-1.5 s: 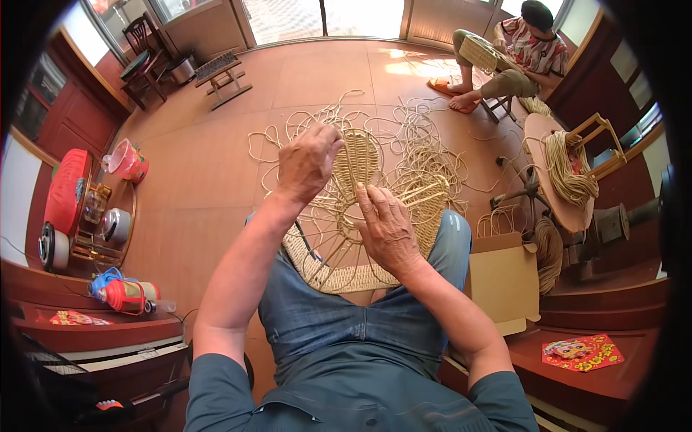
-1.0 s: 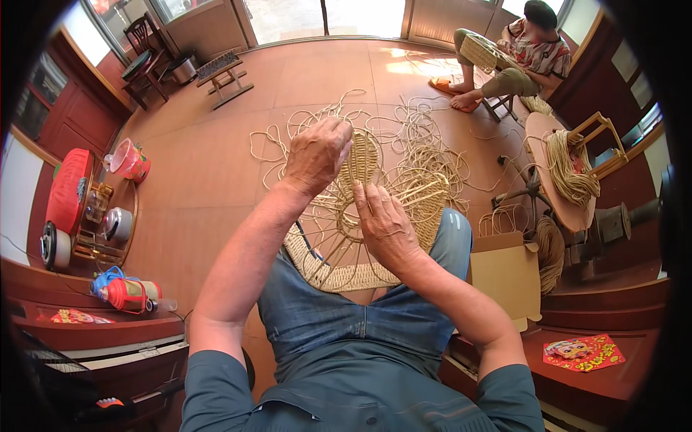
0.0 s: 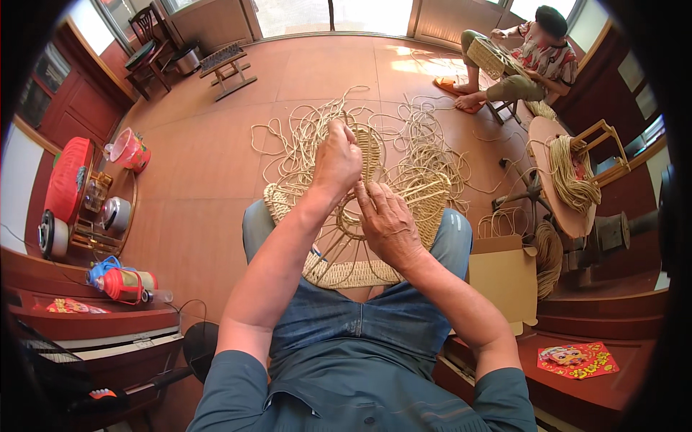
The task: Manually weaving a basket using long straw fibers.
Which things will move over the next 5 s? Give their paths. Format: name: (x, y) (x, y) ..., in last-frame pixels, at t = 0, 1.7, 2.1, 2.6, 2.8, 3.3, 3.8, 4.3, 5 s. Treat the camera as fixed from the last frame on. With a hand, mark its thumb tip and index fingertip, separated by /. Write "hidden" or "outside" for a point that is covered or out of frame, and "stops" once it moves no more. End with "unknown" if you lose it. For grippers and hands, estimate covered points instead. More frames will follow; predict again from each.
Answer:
short straw strand: (353, 162) (333, 217) (319, 208) (322, 174) (324, 172) (319, 169) (318, 186) (336, 186) (334, 224)
left hand: (354, 145)/(348, 140) (313, 223)/(321, 225) (287, 206)/(295, 205) (296, 145)/(299, 147) (300, 143)/(303, 146) (294, 144)/(297, 147) (289, 165)/(289, 160) (331, 187)/(328, 178) (327, 230)/(323, 231)
right hand: (370, 214)/(360, 181) (364, 202)/(364, 192) (356, 208)/(350, 192) (357, 211)/(345, 191) (357, 209)/(346, 188) (346, 191)/(343, 182) (342, 188)/(342, 184) (348, 191)/(341, 183) (347, 199)/(346, 183)

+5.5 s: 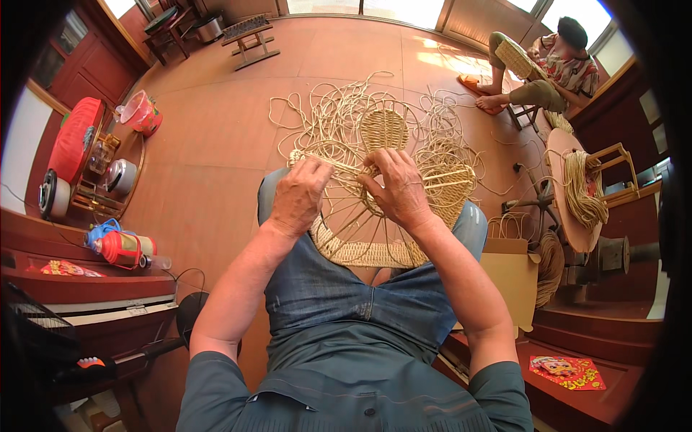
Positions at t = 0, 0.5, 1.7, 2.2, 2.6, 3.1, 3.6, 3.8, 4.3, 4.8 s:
short straw strand: (344, 177) (345, 180) (344, 206) (341, 206) (343, 208) (356, 215) stops
left hand: (322, 177)/(328, 170) (324, 187)/(329, 175) (327, 212)/(330, 208) (317, 215)/(325, 208) (329, 218)/(328, 212) (340, 232)/(345, 225) (360, 239)/(361, 238) (358, 241)/(361, 236) (348, 231)/(349, 229) (356, 234)/(355, 222)
right hand: (361, 177)/(371, 162) (362, 176)/(371, 164) (357, 193)/(365, 173) (356, 194)/(365, 174) (357, 194)/(365, 173) (358, 194)/(366, 174) (368, 196)/(363, 171) (367, 207)/(362, 174) stops

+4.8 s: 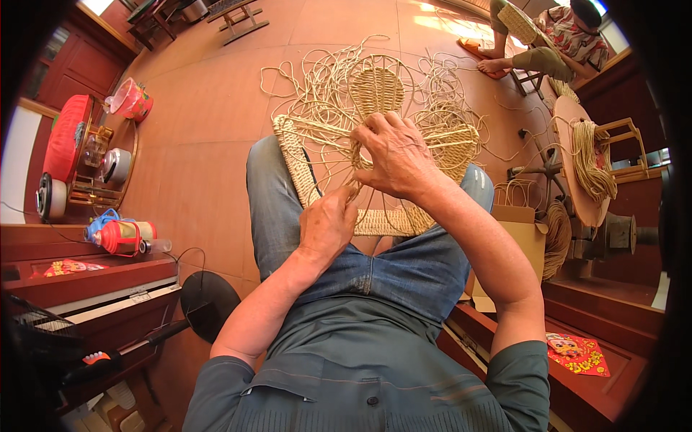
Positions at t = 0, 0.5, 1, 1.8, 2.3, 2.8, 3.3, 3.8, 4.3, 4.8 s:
short straw strand: (354, 181) (355, 181) (358, 188) (361, 185) (368, 187) stops
left hand: (352, 200)/(351, 188) (358, 204)/(352, 187) (369, 199)/(366, 193) (363, 198)/(365, 180) (370, 202)/(371, 179) (370, 201)/(368, 178) (367, 202)/(367, 178) (366, 203)/(368, 179) (349, 175)/(347, 171) (360, 179)/(353, 183)
right hand: (364, 169)/(359, 137) (363, 170)/(360, 138) (364, 168)/(362, 140) (366, 165)/(358, 134) (375, 195)/(385, 182) (377, 197)/(387, 187) (379, 193)/(387, 188) (380, 190)/(387, 188) (385, 190)/(393, 189) (382, 195)/(391, 194)

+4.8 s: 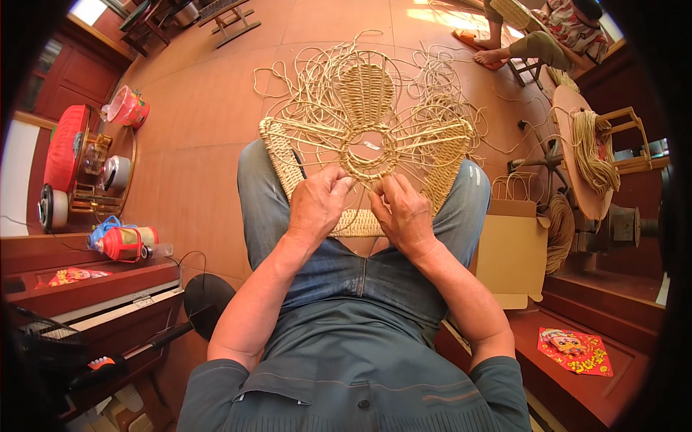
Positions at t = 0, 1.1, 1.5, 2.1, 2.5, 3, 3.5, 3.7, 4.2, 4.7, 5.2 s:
partly woven straw basket: (368, 149) (366, 149) (366, 148) (366, 148) (365, 148) (367, 147) (370, 154) (366, 152) (364, 151) (381, 99) (359, 128)
left hand: (350, 179)/(344, 183) (361, 184)/(354, 188) (362, 184)/(346, 186) (361, 186)/(354, 184) (360, 186)/(353, 185) (361, 187)/(351, 185) (361, 197)/(348, 180) (351, 216)/(340, 196) (348, 242)/(357, 250) (305, 150)/(303, 148) (285, 56)/(294, 44)
right hand: (373, 194)/(382, 193) (381, 198)/(384, 188) (378, 197)/(381, 184) (378, 195)/(391, 157) (376, 186)/(385, 157) (375, 187)/(376, 167) (402, 99)/(403, 77) (383, 68)/(385, 49) (337, 61)/(341, 61) (457, 41)/(450, 48) (428, 172)/(412, 180)

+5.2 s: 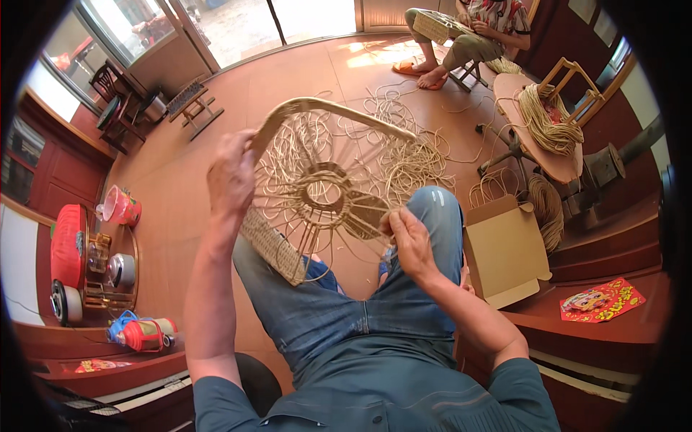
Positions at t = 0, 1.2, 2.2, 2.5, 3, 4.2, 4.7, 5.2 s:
partly woven straw basket: (325, 192) (347, 198) (357, 210) (355, 204) (354, 205) (349, 189) stops
long straw strand: hidden hidden (303, 205) (300, 205) (279, 175) (302, 242) (347, 233) (259, 273)
left hand: (251, 148)/(255, 135) (285, 153)/(292, 139) (297, 204)/(300, 202) (293, 203)/(295, 200) (266, 162)/(269, 157) (178, 289)/(179, 290) (344, 247)/(340, 215) (176, 166)/(185, 154)
right hand: (395, 210)/(385, 221) (396, 226)/(392, 218) (433, 224)/(436, 226) (424, 215)/(427, 218) (427, 218)/(432, 221) (439, 176)/(429, 189) (323, 287)/(325, 290) (334, 316)/(344, 314)

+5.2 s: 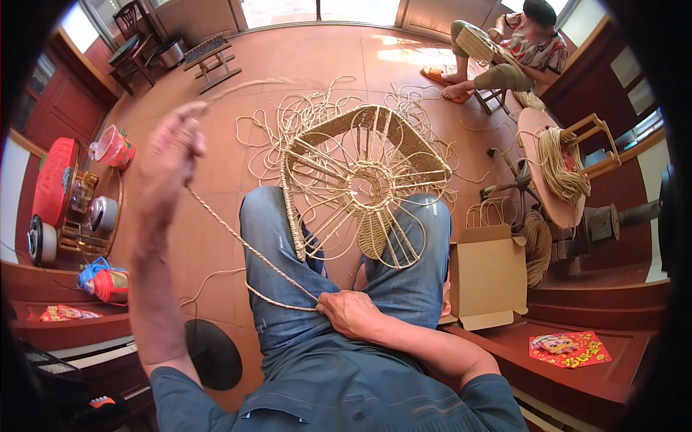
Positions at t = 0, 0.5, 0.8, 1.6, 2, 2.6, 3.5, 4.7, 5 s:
partly woven straw basket: (368, 184) (368, 184) (365, 186) (361, 200) (357, 192) (354, 187) (352, 186) (359, 182) (360, 183)
long straw strand: (254, 251) (302, 307) (307, 320) (303, 320) (304, 319) (307, 317) (307, 313) (313, 316) (314, 317)
left hand: (191, 117)/(203, 106) (279, 174)/(271, 173) (294, 181)/(280, 171) (280, 213)/(270, 203) (280, 204)/(280, 201) (286, 209)/(284, 206) (335, 186)/(337, 174) (339, 169)/(332, 178) (341, 176)/(334, 180)
right hand: (317, 307)/(326, 306) (405, 192)/(407, 182) (391, 160)/(390, 152) (386, 179)/(389, 176) (391, 163)/(392, 151) (333, 181)/(318, 170) (358, 176)/(352, 172) (348, 159)/(341, 154) (349, 160)/(343, 158)

